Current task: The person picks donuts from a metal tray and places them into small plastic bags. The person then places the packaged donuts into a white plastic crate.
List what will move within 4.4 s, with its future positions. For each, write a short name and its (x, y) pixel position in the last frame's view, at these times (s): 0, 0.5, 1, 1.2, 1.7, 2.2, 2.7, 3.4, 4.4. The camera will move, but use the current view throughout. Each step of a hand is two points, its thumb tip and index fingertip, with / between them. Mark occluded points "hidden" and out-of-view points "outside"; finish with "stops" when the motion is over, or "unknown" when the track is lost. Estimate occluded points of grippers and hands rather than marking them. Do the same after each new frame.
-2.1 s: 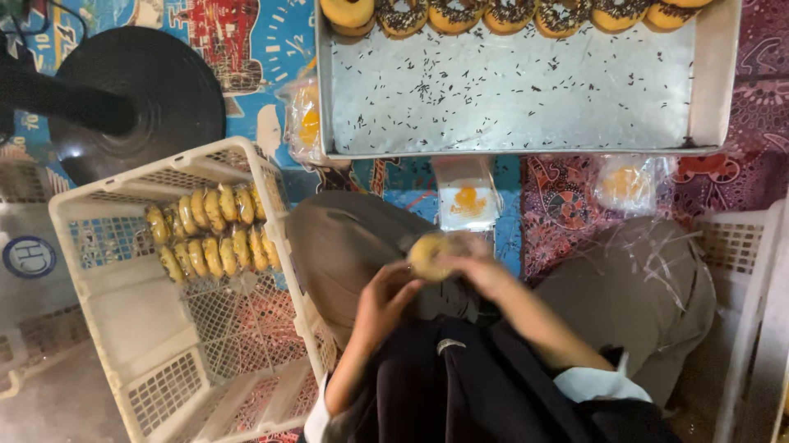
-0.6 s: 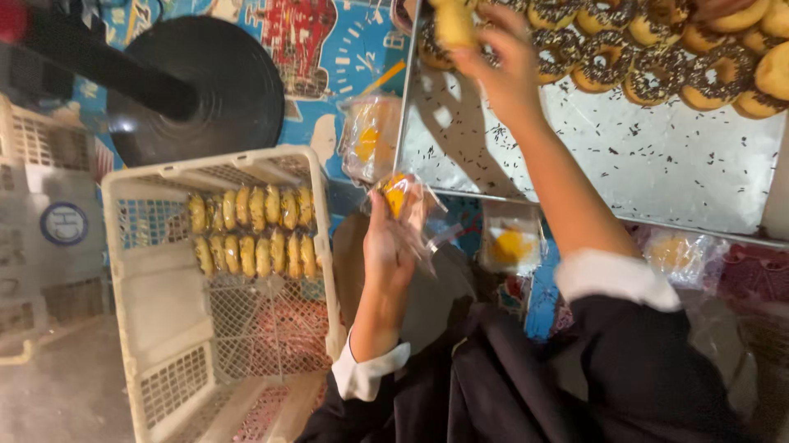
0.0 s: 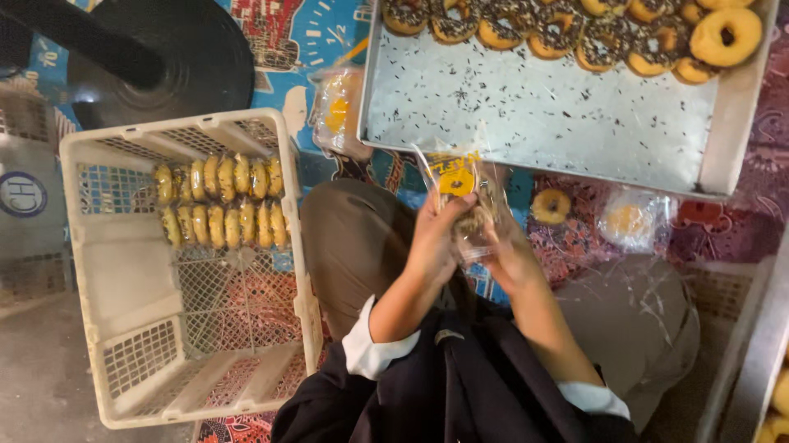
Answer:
chocolate sprinkle donut: (475, 224) (496, 300) (550, 354) (501, 330) (392, 262) (559, 200) stops
chocolate sprinkle donut: (454, 20) (454, 20) (454, 20) (454, 20) (454, 20) (454, 20) (454, 20) (470, 72) (491, 275)
small clear plastic bag with yellow logo: (461, 197) (497, 296) (500, 320) (501, 330) (392, 262) (559, 200) stops
small clear plastic bag with yellow logo: hidden hidden hidden hidden hidden (475, 211) (467, 208) (387, 168) (494, 264)
left hand: (466, 195)/(463, 175) (474, 246)/(488, 245) (522, 344)/(542, 336) (481, 276)/(503, 263) (378, 281)/(374, 277) (462, 209)/(449, 172) (451, 189)/(433, 171) (352, 147)/(381, 130) (475, 238)/(486, 228)
right hand: (489, 220)/(485, 191) (515, 251)/(510, 235) (516, 336)/(503, 286) (491, 300)/(482, 286) (409, 268)/(412, 263) (516, 188)/(514, 187) (462, 213)/(458, 204) (451, 101)/(521, 6) (523, 244)/(523, 232)

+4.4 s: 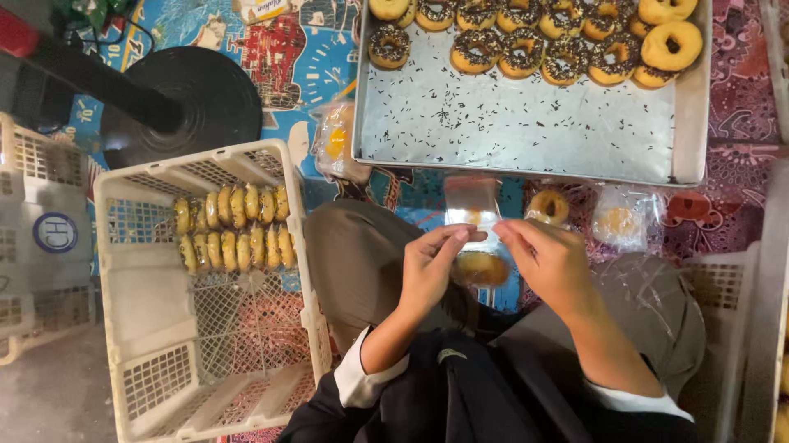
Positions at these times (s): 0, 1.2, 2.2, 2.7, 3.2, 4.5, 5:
bagged donut: hidden hidden (531, 209) (368, 256) (281, 285) (287, 290) (287, 290)
chocolate sprinkle donut: (547, 207) (547, 207) (531, 206) (365, 254) (268, 287) stops
chocolate sprinkle donut: (480, 267) (464, 324) (530, 210) (366, 259) hidden hidden hidden
chocolate sprinkle donut: (672, 46) (672, 46) (672, 46) (672, 46) (672, 46) (672, 46) (589, 134)
small clear plastic bag with yellow logo: (547, 207) (547, 207) (532, 205) (362, 252) hidden hidden hidden
small clear plastic bag with yellow logo: (478, 252) (464, 321) (531, 208) (365, 257) hidden hidden hidden
small clear plastic bag with yellow logo: hidden hidden hidden hidden (437, 216) (413, 204) (449, 182)
left hand: (460, 231)/(470, 224) (440, 275)/(461, 271) (537, 199)/(513, 201) (374, 283)/(330, 236) (290, 283)/(235, 284) (392, 186)/(418, 180) (410, 160)/(442, 151)
right hand: (501, 230)/(500, 220) (466, 303)/(459, 294) (540, 202)/(554, 194) (475, 258)/(465, 229) (511, 248)/(501, 230) (534, 162)/(533, 140) (631, 125)/(602, 120)

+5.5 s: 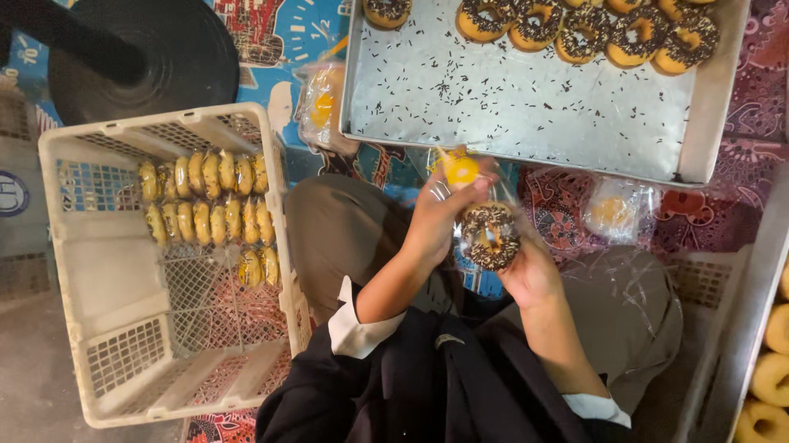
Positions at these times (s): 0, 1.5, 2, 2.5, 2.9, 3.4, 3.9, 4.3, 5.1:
chocolate sprinkle donut: (489, 235) (463, 316) (381, 271) (532, 197) stops
chocolate sprinkle donut: (486, 17) (486, 17) (486, 17) (486, 17) (486, 17) (486, 17) (485, 186) (522, 218) (476, 225)
small clear plastic bag with yellow logo: (475, 203) (463, 313) (381, 271) (533, 197) stops
small clear plastic bag with yellow logo: hidden hidden hidden (464, 217) (467, 217) (378, 193) (409, 171) (435, 190) (475, 222)
left hand: (482, 192)/(482, 165) (454, 268)/(470, 258) (370, 288)/(366, 280) (461, 216)/(448, 167) (458, 217)/(447, 165) (337, 167)/(366, 158) (369, 146)/(401, 130) (442, 193)/(416, 152) (471, 222)/(456, 195)
right hand: (521, 221)/(503, 202) (471, 289)/(464, 281) (405, 273)/(408, 263) (477, 187)/(479, 174) (454, 190)/(463, 187) (451, 147)/(461, 91) (474, 203)/(563, 126) (504, 246)/(601, 196) (510, 257)/(528, 239)

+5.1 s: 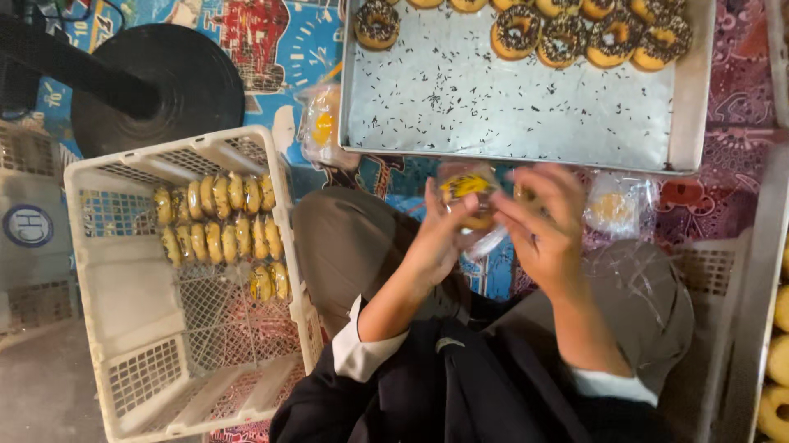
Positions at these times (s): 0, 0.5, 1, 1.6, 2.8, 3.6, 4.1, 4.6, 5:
chocolate sprinkle donut: (470, 203) (496, 298) (463, 306) (383, 265) (533, 185) stops
chocolate sprinkle donut: (515, 32) (515, 32) (515, 32) (515, 32) (515, 32) (506, 32) (461, 190) (484, 235) (503, 313)
small clear plastic bag with yellow logo: (469, 199) (496, 292) (462, 300) (383, 263) (534, 185) stops
small clear plastic bag with yellow logo: hidden hidden hidden hidden (488, 252) (382, 174) (425, 173) (468, 226) (505, 308)
left hand: (465, 202)/(451, 180) (491, 272)/(499, 266) (448, 248)/(470, 247) (372, 283)/(369, 277) (462, 200)/(466, 213) (356, 155)/(381, 145) (408, 161)/(431, 148) (465, 219)/(470, 202) (492, 289)/(497, 289)
right hand: (500, 223)/(513, 201) (540, 239)/(541, 233) (470, 276)/(464, 273) (405, 270)/(407, 263) (513, 207)/(492, 217) (489, 54)/outside (458, 206)/(523, 139) (490, 221)/(490, 205) (535, 265)/(531, 252)

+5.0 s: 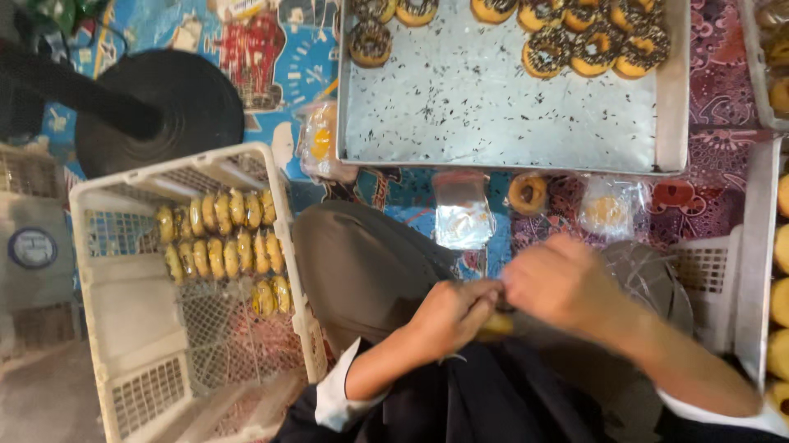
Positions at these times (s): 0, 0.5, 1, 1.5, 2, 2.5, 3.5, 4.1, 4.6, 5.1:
chocolate sprinkle donut: (511, 192) (511, 192) (511, 192) (511, 192) (511, 192) (527, 196) (249, 305) (252, 298) stops
chocolate sprinkle donut: (528, 193) (528, 193) (528, 193) (528, 193) (521, 199) (538, 202) (236, 306) (236, 300) stops
chocolate sprinkle donut: (496, 321) (467, 316) (387, 272) (536, 209) (539, 202) (549, 201) (215, 307) (221, 304) stops
chocolate sprinkle donut: (546, 53) (546, 53) (546, 53) (546, 53) (546, 53) (546, 53) (546, 53) (546, 53) (546, 53) (530, 91)
small clear plastic bag with yellow logo: (496, 316) (467, 316) (387, 276) (536, 211) (539, 203) (550, 202) hidden hidden hidden hidden
small clear plastic bag with yellow logo: hidden hidden hidden hidden hidden hidden (421, 227) (463, 228) (441, 214) (430, 184)
left hand: (483, 298)/(488, 297) (446, 268)/(470, 261) (379, 292)/(371, 281) (526, 209)/(504, 205) (457, 192)/(455, 189) (522, 202)/(504, 186) (239, 296)/(188, 300) (453, 228)/(441, 184) (415, 202)/(431, 199) (396, 169)/(426, 159)
right hand: (522, 272)/(517, 259) (472, 284)/(467, 280) (413, 273)/(413, 269) (541, 206)/(542, 199) (553, 202)/(541, 195) (561, 200)/(554, 199) (483, 264)/(467, 245) (448, 205)/(442, 187) (454, 263)/(450, 235) (517, 127)/(572, 38)

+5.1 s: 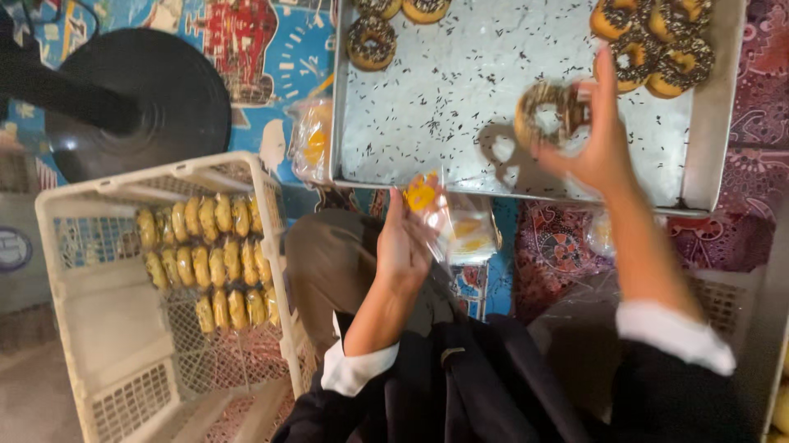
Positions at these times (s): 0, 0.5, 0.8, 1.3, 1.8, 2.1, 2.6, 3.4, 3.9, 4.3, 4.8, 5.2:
chocolate sprinkle donut: (550, 117) (485, 252) (476, 251) (503, 383) (467, 374) (365, 277) (525, 209) (528, 219) stops
chocolate sprinkle donut: (626, 64) (626, 64) (626, 64) (626, 64) (626, 64) (626, 64) (626, 64) (626, 64) (626, 64) (562, 145) (502, 261) (478, 267)
small clear plastic bag with yellow logo: (428, 212) (473, 242) (477, 253) (509, 392) (468, 377) (365, 278) (526, 209) (528, 219) stops
small clear plastic bag with yellow logo: hidden hidden hidden hidden hidden hidden (459, 228) (459, 248) (390, 230) (448, 196) (474, 251) (483, 282)
left hand: (390, 192)/(424, 179) (467, 230)/(460, 208) (466, 242)/(446, 220) (505, 352)/(515, 339) (449, 312)/(468, 310) (350, 308)/(349, 305) (445, 239)/(434, 204) (448, 243)/(434, 193) (365, 216)/(391, 210) (413, 182)/(441, 171) (468, 238)/(472, 222) (477, 254)/(482, 239)
right hand: (529, 152)/(606, 59) (488, 282)/(560, 213) (506, 278)/(522, 258) (567, 312)/(558, 290) (478, 330)/(472, 323) (400, 294)/(401, 290) (519, 207)/(532, 202) (449, 225)/(455, 219) (541, 146)/(582, 99) (537, 177)/(628, 90) (496, 289)/(585, 228) (522, 308)/(555, 283)

